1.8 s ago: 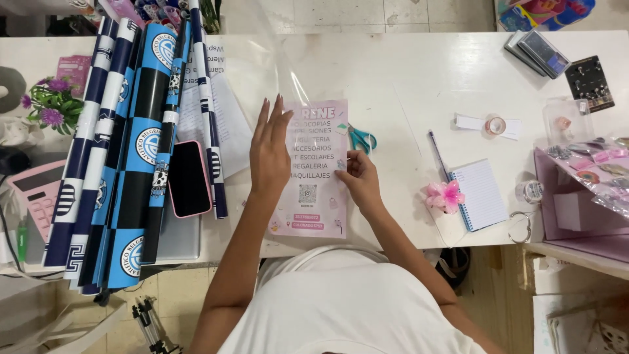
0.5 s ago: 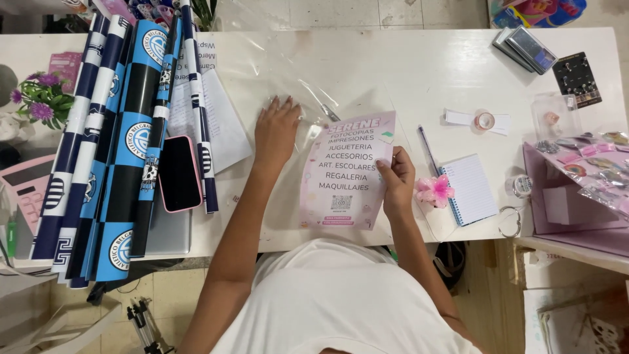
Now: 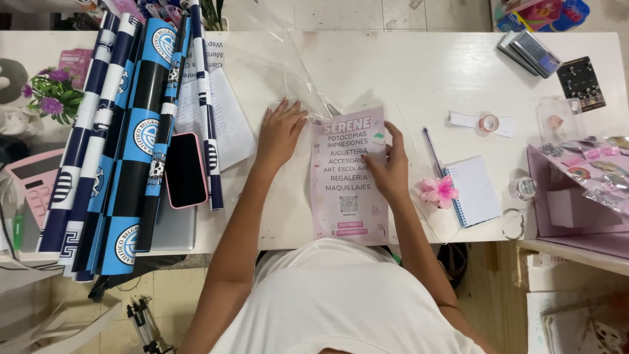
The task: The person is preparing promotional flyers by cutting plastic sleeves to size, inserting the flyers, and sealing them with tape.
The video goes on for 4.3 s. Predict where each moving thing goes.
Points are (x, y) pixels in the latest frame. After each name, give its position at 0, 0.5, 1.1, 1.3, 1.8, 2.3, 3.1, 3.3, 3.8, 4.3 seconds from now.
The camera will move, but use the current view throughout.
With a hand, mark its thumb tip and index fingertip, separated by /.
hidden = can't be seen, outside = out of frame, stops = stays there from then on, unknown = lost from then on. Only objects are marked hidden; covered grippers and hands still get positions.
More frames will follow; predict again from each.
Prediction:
pink printed flyer: (349, 177) (365, 178) (343, 187) (337, 194) (343, 184) (337, 181) (326, 174) (318, 167) (311, 146) (306, 131)
clear plastic sleeve: (272, 72) (267, 80) (272, 78) (277, 78) (290, 82) (296, 104) (298, 119) (302, 122) (300, 123) (299, 116)
left hand: (307, 117)/(309, 112) (305, 116)/(305, 114) (317, 113)/(317, 104) (315, 108)/(316, 100) (312, 127)/(317, 113) (322, 132)/(326, 113) (333, 150)/(342, 133) (327, 147)/(334, 130) (331, 150)/(339, 133) (327, 146)/(334, 129)
right hand: (364, 155)/(387, 122) (386, 156)/(397, 124) (355, 159)/(343, 139) (344, 165)/(328, 153) (354, 151)/(348, 131) (349, 150)/(340, 131) (349, 153)/(357, 144) (338, 156)/(347, 146) (341, 158)/(347, 151) (346, 154)/(351, 151)

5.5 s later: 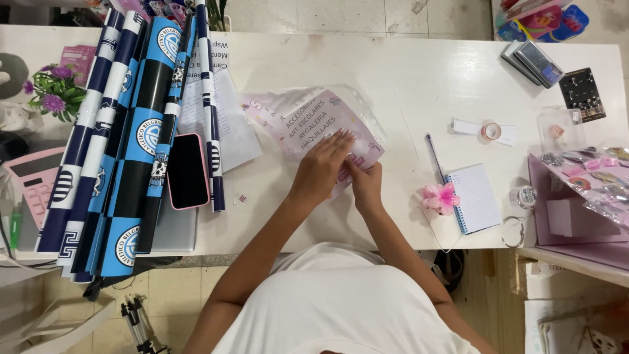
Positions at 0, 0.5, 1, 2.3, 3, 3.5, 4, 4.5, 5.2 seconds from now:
pink printed flyer: (312, 130) (300, 136) (314, 127) (305, 122) (312, 126) (306, 130) (303, 133) (308, 136) (328, 191)
clear plastic sleeve: (314, 124) (313, 133) (324, 124) (317, 116) (319, 116) (316, 120) (314, 124) (314, 125) (319, 178)
left hand: (348, 159)/(353, 138) (365, 160)/(374, 142) (363, 169)/(372, 149) (338, 174)/(347, 159) (331, 169)/(338, 159) (341, 175)/(349, 166) (337, 174)/(346, 161) (350, 176)/(359, 161) (326, 138)/(303, 97)
right hand: (345, 158)/(345, 163) (346, 160)/(344, 158) (351, 156)/(350, 155) (335, 168)/(335, 177) (359, 158)/(358, 163) (353, 161)/(351, 163) (346, 163)/(347, 167) (383, 148)/(376, 144) (379, 164)/(375, 165)

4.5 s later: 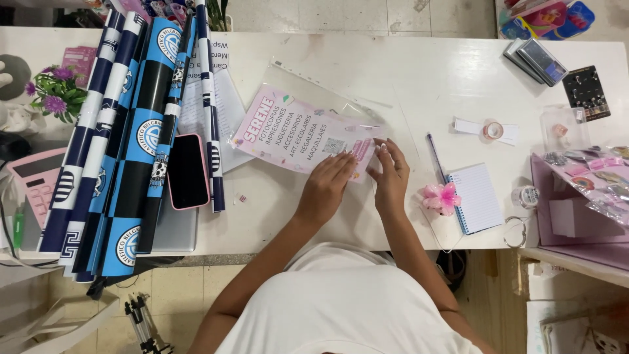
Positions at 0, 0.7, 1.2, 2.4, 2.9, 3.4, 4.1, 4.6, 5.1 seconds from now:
pink printed flyer: (308, 135) (327, 190) (327, 189) (344, 159) (336, 178) (335, 182) (347, 202) (343, 192) (346, 177)
clear plastic sleeve: (313, 124) (318, 177) (322, 178) (333, 152) (324, 173) (323, 179) (330, 200) (328, 191) (333, 175)
left hand: (349, 175)/(358, 160) (324, 137)/(302, 96) (331, 134)/(332, 141) (312, 105)/(312, 105) (318, 107)/(318, 112) (318, 112)/(319, 111) (328, 131)/(327, 127) (328, 121)/(315, 122) (305, 106)/(300, 111)
right hand: (383, 147)/(376, 143) (378, 163)/(374, 164) (373, 161)/(366, 151) (387, 137)/(397, 125) (390, 133)/(389, 134) (384, 136)/(380, 140) (395, 134)/(396, 138) (396, 133)/(394, 135) (399, 129)/(401, 122)

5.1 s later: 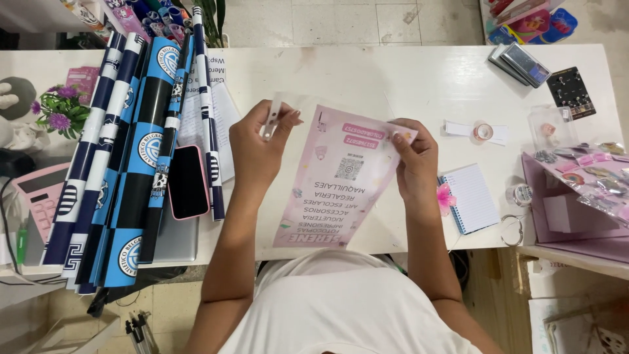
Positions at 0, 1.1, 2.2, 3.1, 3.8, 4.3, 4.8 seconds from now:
pink printed flyer: (342, 180) (319, 182) (311, 208) (310, 210) (313, 206) (304, 208) (298, 197)
clear plastic sleeve: (328, 177) (300, 175) (297, 194) (298, 199) (303, 197) (290, 191) (281, 181)
left hand: (298, 111)/(294, 117) (300, 113)/(295, 113) (328, 135)/(326, 139) (337, 146)/(332, 133) (342, 149)/(339, 136) (330, 138)/(327, 129) (315, 122)/(309, 119)
right hand: (391, 131)/(392, 124) (366, 149)/(380, 135) (359, 149)/(366, 135) (353, 155)/(360, 155) (349, 167)/(348, 148) (356, 177)/(344, 173) (363, 184)/(354, 185)

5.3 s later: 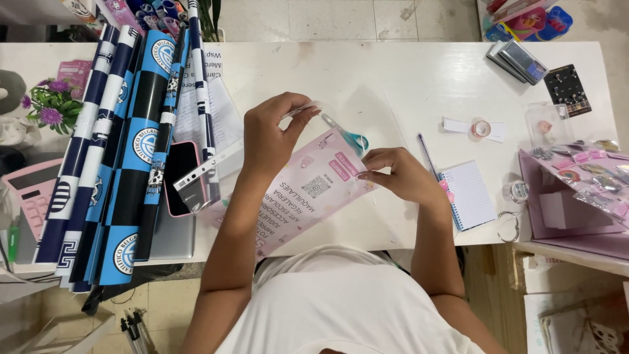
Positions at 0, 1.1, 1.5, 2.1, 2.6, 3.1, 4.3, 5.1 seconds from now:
pink printed flyer: (299, 198) (323, 174) (324, 182) (357, 183) (337, 180) (335, 171) (341, 171) (357, 127)
clear plastic sleeve: (285, 182) (310, 166) (311, 175) (353, 182) (331, 174) (324, 165) (328, 168) (348, 121)
left hand: (316, 108)/(312, 108) (283, 78)/(282, 84) (309, 103)/(294, 91) (375, 269)/(360, 141) (338, 139)/(295, 85) (319, 109)/(312, 114) (306, 109)/(299, 112) (302, 125)/(300, 126)
right hand: (361, 175)/(353, 177) (396, 127)/(393, 123) (391, 130)/(391, 129) (397, 130)/(401, 145) (397, 131)/(402, 134) (392, 133)/(406, 112) (403, 129)/(410, 125) (368, 137)/(372, 131)

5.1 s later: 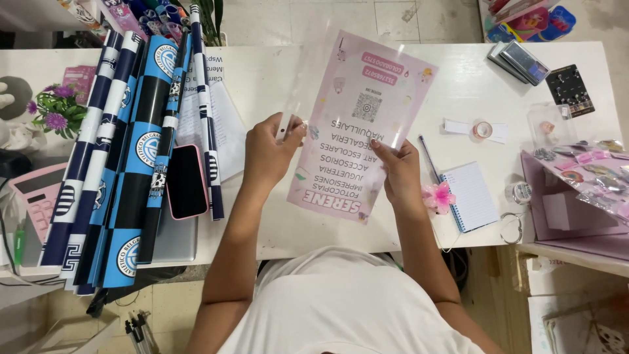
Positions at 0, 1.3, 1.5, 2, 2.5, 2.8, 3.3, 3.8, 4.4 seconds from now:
pink printed flyer: (358, 130) (334, 186) (337, 171) (339, 178) (349, 173) (347, 168) (333, 164) (319, 173) (317, 141)
clear plastic sleeve: (348, 124) (334, 175) (340, 159) (340, 164) (352, 158) (350, 156) (334, 151) (322, 166) (325, 138)
left hand: (302, 129)/(301, 129) (316, 150)/(315, 160) (289, 144)/(290, 137) (273, 117)/(270, 114) (277, 133)/(280, 122) (289, 128)/(287, 128) (256, 115)/(256, 117) (250, 138)/(254, 138) (242, 135)/(248, 112)
right hand: (368, 139)/(373, 134) (366, 147)/(368, 141) (390, 137)/(395, 134) (399, 136)/(407, 133) (428, 128)/(432, 130) (426, 124)/(427, 125) (409, 136)/(415, 143) (396, 149)/(395, 151) (411, 134)/(408, 128)

